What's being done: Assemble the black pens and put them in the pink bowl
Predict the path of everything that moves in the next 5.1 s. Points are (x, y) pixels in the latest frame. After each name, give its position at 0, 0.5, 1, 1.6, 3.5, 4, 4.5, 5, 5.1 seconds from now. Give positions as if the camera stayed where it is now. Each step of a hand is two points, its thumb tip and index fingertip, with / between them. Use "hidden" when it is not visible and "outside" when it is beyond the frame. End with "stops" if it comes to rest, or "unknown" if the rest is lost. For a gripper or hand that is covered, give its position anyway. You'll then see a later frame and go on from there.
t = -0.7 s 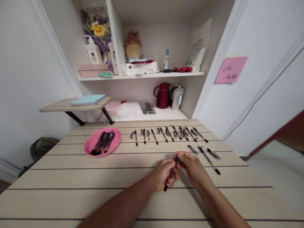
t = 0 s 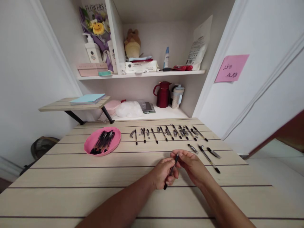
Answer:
black pen: (171, 172) (173, 170) (172, 172) (174, 172) (196, 158) stops
black pen: hidden hidden hidden hidden (106, 140) (130, 139) (153, 154) (157, 159) (159, 160)
clear pen cap with black clip: hidden hidden hidden hidden (109, 138) (130, 128) (155, 142) (163, 144) (165, 143)
small metal pen tip: hidden (182, 149) (186, 142) (187, 151) stops
left hand: (175, 160)/(178, 167) (176, 161)/(179, 168) (176, 161)/(181, 167) (175, 160)/(179, 161) (111, 143)/(111, 144) (131, 138)/(131, 138) (157, 153)/(153, 154) (158, 156)/(162, 161) (159, 157)/(163, 161)
right hand: (179, 152)/(175, 153) (183, 147)/(179, 147) (188, 140)/(186, 142) (188, 149)/(190, 154) unknown

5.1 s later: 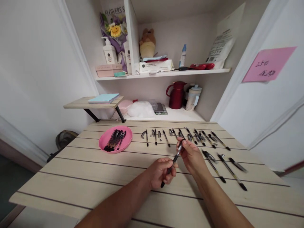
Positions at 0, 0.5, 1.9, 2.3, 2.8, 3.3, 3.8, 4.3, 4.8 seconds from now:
clear pen cap with black clip: (180, 148) (203, 138) (189, 152) stops
small metal pen tip: hidden (176, 151) (176, 155) (177, 155) (177, 152) (181, 148) (191, 150) (189, 152) (187, 154)
left hand: (173, 162)/(177, 166) (172, 160)/(176, 162) (174, 158)/(176, 163) (174, 158)/(176, 164) (174, 159)/(176, 165) (175, 160)/(176, 165) (175, 160)/(177, 165) (173, 157)/(175, 160) (167, 152)/(172, 152)
right hand: (183, 141)/(178, 140) (202, 140)/(200, 137) (176, 150)/(175, 155) (178, 150)/(175, 155) (180, 151)/(175, 154) (184, 147)/(181, 149) (192, 151)/(192, 153) (186, 158)/(185, 161) (179, 169)/(179, 174)

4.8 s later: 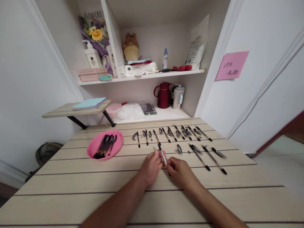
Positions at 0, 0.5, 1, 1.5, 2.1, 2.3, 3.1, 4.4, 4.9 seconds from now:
black pen: (163, 158) (177, 158) (179, 159) (178, 161) stops
black pen: hidden hidden hidden hidden hidden (107, 144) (153, 161) (153, 173) (153, 173)
clear pen cap with black clip: hidden hidden hidden hidden hidden hidden (153, 156) (158, 154) (178, 137)
left hand: (158, 152)/(162, 151) (159, 154)/(162, 152) (161, 157)/(162, 154) (162, 158)/(163, 156) (122, 139)/(120, 140) (111, 146)/(110, 145) (157, 161)/(159, 160) (156, 162)/(159, 169) (156, 161)/(160, 166)
right hand: (170, 167)/(170, 171) (183, 165)/(182, 167) (181, 165)/(184, 167) (180, 168)/(183, 169) (163, 185)/(166, 188) (163, 185)/(166, 189) (153, 146)/(151, 152) (162, 143)/(158, 154) (176, 136)/(174, 135)

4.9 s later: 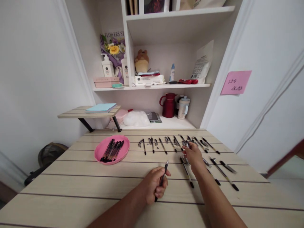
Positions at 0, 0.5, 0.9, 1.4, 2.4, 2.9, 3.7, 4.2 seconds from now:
black pen: (161, 181) (162, 180) (162, 181) (164, 181) (164, 182) (166, 182) (169, 185) (164, 180)
clear pen cap with black clip: (187, 145) (172, 160) stops
small metal pen tip: (168, 162) (168, 162) (169, 163) (170, 162) (169, 161) (171, 162) (175, 161) (178, 155)
left hand: (165, 169)/(168, 175) (165, 169)/(168, 175) (166, 169)/(169, 176) (167, 170)/(170, 176) (167, 172)/(170, 177) (168, 171)/(171, 179) (171, 174)/(173, 181) (166, 169)/(170, 174)
right hand: (184, 145)/(182, 144) (176, 157)/(177, 159) (190, 174)/(190, 170) (183, 166)/(186, 173) (171, 158)/(166, 160) (173, 159)/(170, 162) (175, 158)/(174, 161) (178, 155)/(181, 161)

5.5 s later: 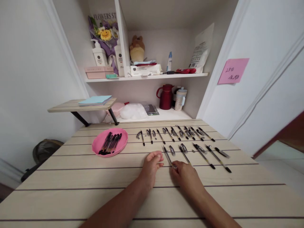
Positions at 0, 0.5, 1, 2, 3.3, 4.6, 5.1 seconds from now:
black pen: (169, 158) (173, 160) (174, 161) (167, 160) (175, 170) stops
left hand: (161, 155)/(161, 154) (163, 156)/(163, 155) (163, 157)/(163, 156) (164, 158)/(163, 155) (141, 144)/(142, 141) (165, 156)/(162, 156) (163, 155)/(164, 159)
right hand: (175, 168)/(175, 173) (178, 170)/(176, 171) (178, 169)/(178, 168) (170, 161)/(175, 164) (165, 181)/(166, 184) (164, 140)/(166, 146) (165, 142)/(165, 147)

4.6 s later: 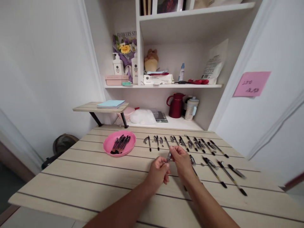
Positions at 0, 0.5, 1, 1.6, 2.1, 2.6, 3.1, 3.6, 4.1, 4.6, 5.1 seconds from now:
black pen: (167, 166) (165, 170) (167, 174) (168, 176) (162, 170) (163, 171) (165, 173) stops
clear pen cap with black clip: (169, 156) (169, 156) (168, 158) (182, 149) (176, 154) (170, 159) (170, 159) hidden hidden hidden hidden
left hand: (171, 162)/(168, 163) (169, 161)/(169, 166) (172, 164)/(171, 167) (170, 164)/(174, 167) (163, 158)/(166, 162) (164, 159)/(167, 162) (167, 161)/(170, 165) stops
right hand: (171, 147)/(172, 153) (172, 149)/(171, 154) (170, 150)/(169, 154) (187, 144)/(183, 144) (170, 157)/(171, 158) (182, 175)/(185, 172) (179, 164)/(182, 170) unknown

